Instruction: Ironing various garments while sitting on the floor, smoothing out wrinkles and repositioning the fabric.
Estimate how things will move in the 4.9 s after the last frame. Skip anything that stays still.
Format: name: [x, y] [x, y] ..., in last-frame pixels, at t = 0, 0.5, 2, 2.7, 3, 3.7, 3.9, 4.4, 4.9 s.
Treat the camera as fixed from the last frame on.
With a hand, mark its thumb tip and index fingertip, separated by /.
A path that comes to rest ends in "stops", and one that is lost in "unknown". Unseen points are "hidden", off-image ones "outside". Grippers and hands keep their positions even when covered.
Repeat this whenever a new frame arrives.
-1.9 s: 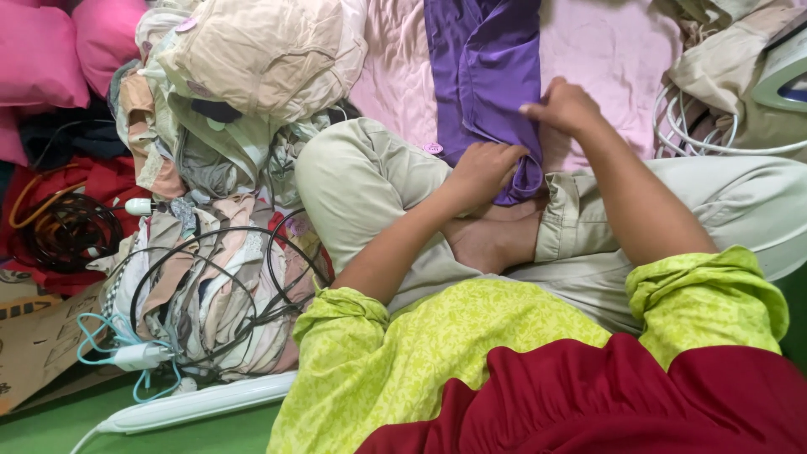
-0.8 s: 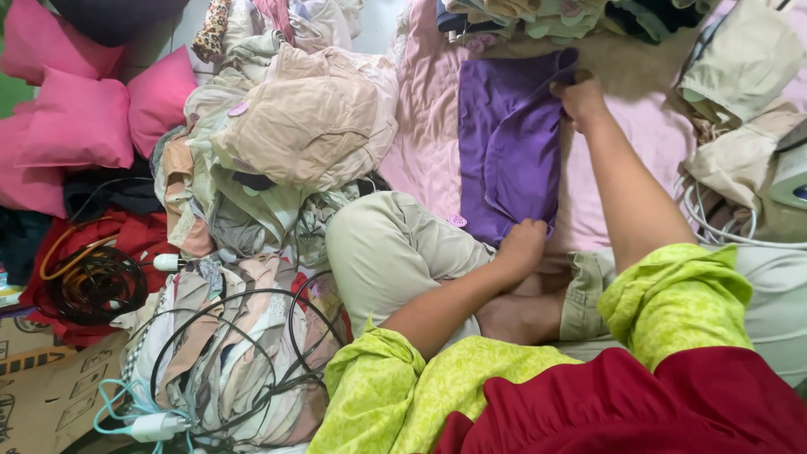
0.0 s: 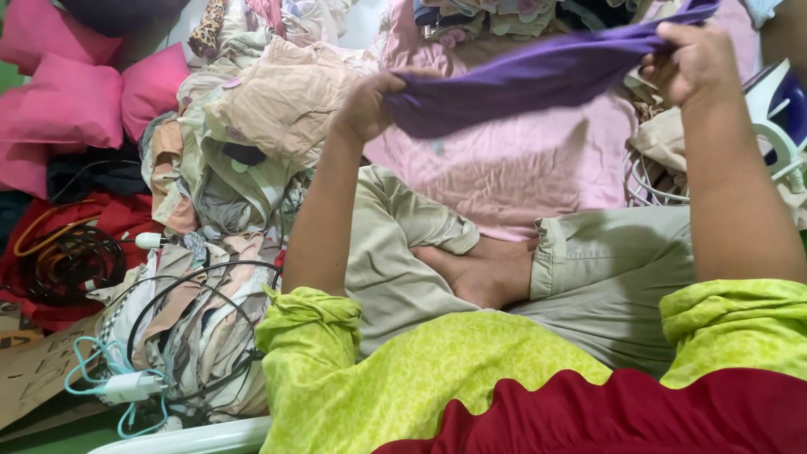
purple garment: [530, 78] [535, 114] [538, 108] [537, 108] [530, 110] [506, 108] [487, 120] stops
white and purple iron: [774, 113] [774, 113] [774, 113] [752, 89] [749, 85] [526, 144] [537, 127] [537, 131] [530, 128]
left hand: [406, 85]/[429, 74] [428, 176]/[459, 169] [512, 96]/[513, 77] [519, 142]/[506, 114] [481, 184]/[473, 154] [470, 179]/[463, 147] stops
right hand: [666, 31]/[663, 31] [618, 128]/[623, 130] unknown

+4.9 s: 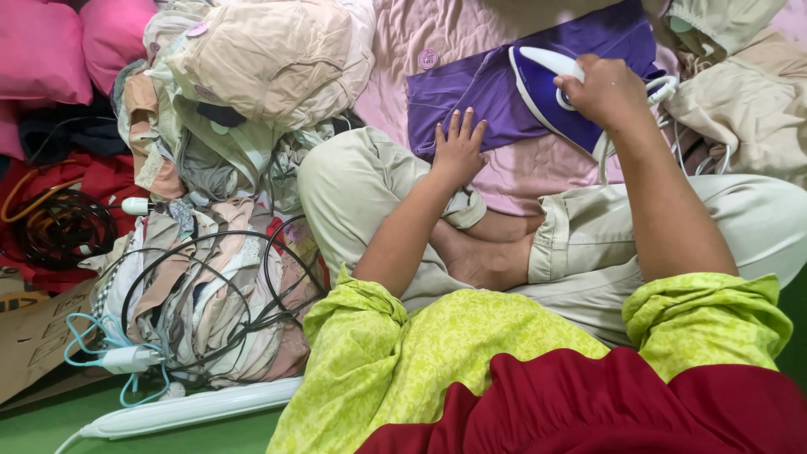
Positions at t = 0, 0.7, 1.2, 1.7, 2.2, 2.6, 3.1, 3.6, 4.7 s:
purple garment: [504, 86] [495, 92] [494, 89] [500, 89] [523, 76] [527, 71] [524, 81] [523, 82] [512, 83]
white and purple iron: [564, 96] [549, 98] [555, 103] [562, 99] [519, 124] [528, 119] [608, 81] [621, 66] [578, 71]
left hand: [487, 156]/[480, 120] [488, 157]/[481, 120] [447, 123]/[437, 115] [432, 119]/[433, 118] [428, 117]/[429, 116] [466, 139]/[456, 110] [471, 151]/[456, 107] stops
right hand: [562, 80]/[582, 75] [546, 84]/[563, 71] [550, 90]/[568, 73] [558, 85]/[574, 80] [511, 117]/[525, 103] [524, 114]/[537, 96] [612, 63]/[636, 47] [628, 48]/[647, 49] [576, 54]/[593, 51]

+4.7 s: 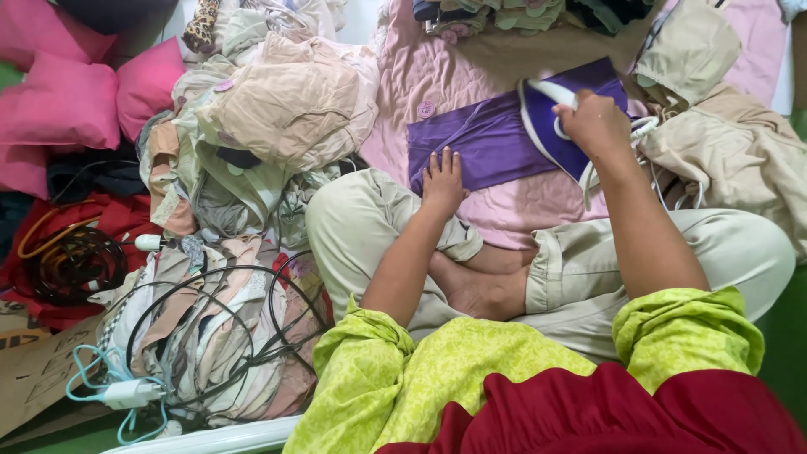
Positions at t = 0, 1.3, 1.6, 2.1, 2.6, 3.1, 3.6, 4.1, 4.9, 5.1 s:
purple garment: [507, 131] [519, 132] [520, 132] [532, 104] [527, 98] [514, 96] [541, 112] [534, 111] [534, 108] [539, 117]
white and purple iron: [565, 124] [600, 119] [624, 111] [516, 146] [528, 142] [525, 139] [477, 150] [469, 147] [496, 151] [503, 158]
left hand: [467, 194]/[455, 156] [471, 192]/[457, 153] [471, 192]/[457, 153] [469, 190]/[456, 153] [470, 189]/[457, 152] [466, 188]/[456, 157] [449, 186]/[442, 187] [449, 187]/[444, 189] [448, 188]/[444, 189] [445, 181]/[443, 182]
right hand: [562, 109]/[577, 106] [605, 99]/[623, 107] [634, 86]/[651, 94] [512, 140]/[530, 128] [525, 131]/[544, 126] [522, 131]/[539, 120] [473, 137]/[489, 131] [466, 135]/[482, 127] [493, 137]/[510, 127] [503, 147]/[518, 138]

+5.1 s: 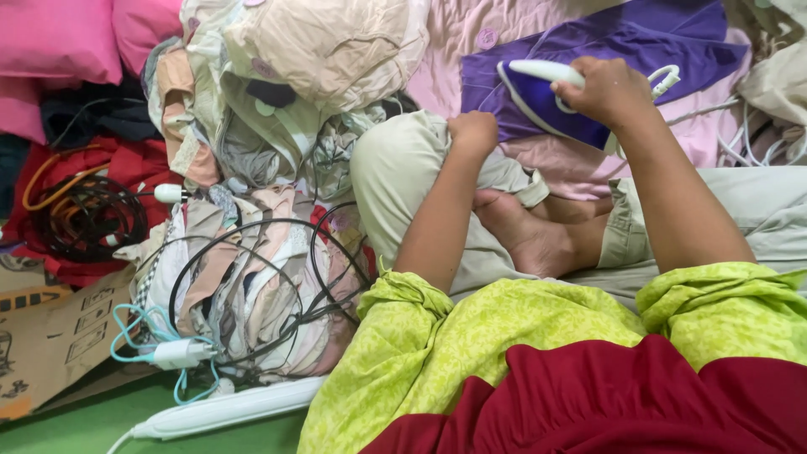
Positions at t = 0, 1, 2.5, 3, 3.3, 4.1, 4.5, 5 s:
purple garment: [603, 48] [561, 74] [567, 68] [569, 63] stops
white and purple iron: [560, 98] [632, 91] [640, 74] [642, 79] [671, 62] [661, 59] [673, 42] [691, 50]
left hand: [486, 129]/[484, 131] [478, 123]/[478, 124] [484, 121]/[485, 105] stops
right hand: [561, 85]/[579, 74] [640, 79]/[660, 59] [652, 51]/[676, 45] [653, 60]/[680, 49] [687, 36]/[711, 42] [672, 35]/[699, 28] [688, 11]/[715, 11] [721, 4]/[742, 16]

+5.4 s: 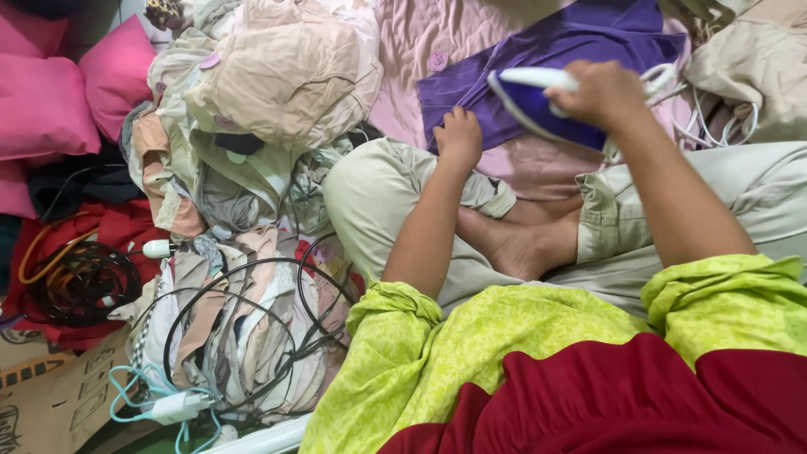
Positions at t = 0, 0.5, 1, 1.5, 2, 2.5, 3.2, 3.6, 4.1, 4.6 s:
purple garment: [549, 53] [549, 56] [579, 67] [557, 40] [545, 68] [557, 57] [545, 79] [558, 70] [561, 76] [554, 73]
white and purple iron: [555, 103] [525, 106] [490, 92] [511, 91] [640, 73] [553, 108] [640, 77] [683, 53] [691, 50] [727, 39]
left hand: [469, 135]/[466, 121] [473, 145]/[461, 125] [474, 140]/[460, 126] [472, 138]/[462, 125] [472, 145]/[462, 126] [456, 131]/[452, 127] [455, 137]/[446, 128] [458, 142]/[449, 130] [456, 128]/[444, 121] [453, 120]/[440, 117]
right hand: [552, 89]/[575, 76] [520, 99]/[541, 85] [482, 88]/[497, 71] [502, 82]/[522, 66] [646, 61]/[672, 35] [545, 109]/[559, 86] [648, 69]/[676, 41] [689, 26]/[717, 23] [706, 16]/[722, 18] outside/[764, 13]

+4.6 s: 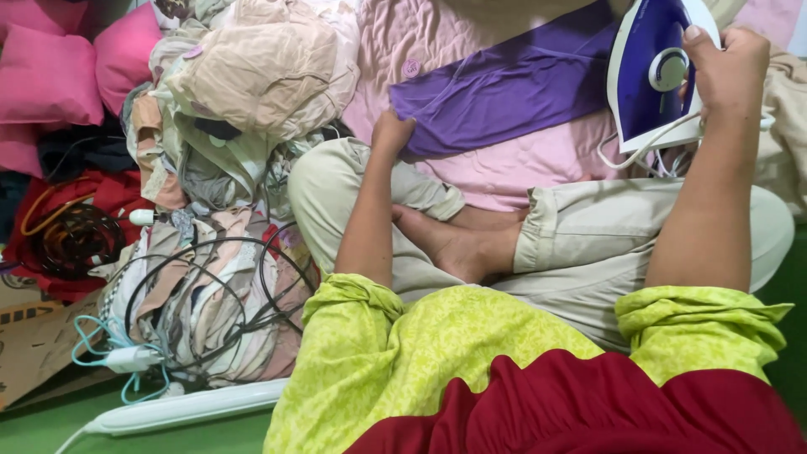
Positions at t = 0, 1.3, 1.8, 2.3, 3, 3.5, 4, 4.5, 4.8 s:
purple garment: [511, 86] [553, 55] [545, 55] [536, 78] [527, 76] [518, 85] [571, 42] [525, 81] [531, 83]
white and purple iron: [661, 71] [549, 109] [567, 101] [601, 92] [582, 102] [576, 92] [538, 93] [574, 95] [589, 94]
left hand: [411, 122]/[401, 118] [486, 134]/[479, 140] [473, 145]/[474, 155] [477, 145]/[476, 153] [475, 143]/[475, 152] [476, 147]/[477, 152] [485, 148]/[484, 150] stops
right hand: [694, 32]/[695, 49] [547, 105]/[559, 80] [565, 90]/[580, 68] [602, 85]/[619, 57] [586, 91]/[600, 67] [578, 82]/[596, 51] [537, 83]/[551, 64] [577, 82]/[593, 60] [593, 81]/[608, 58]

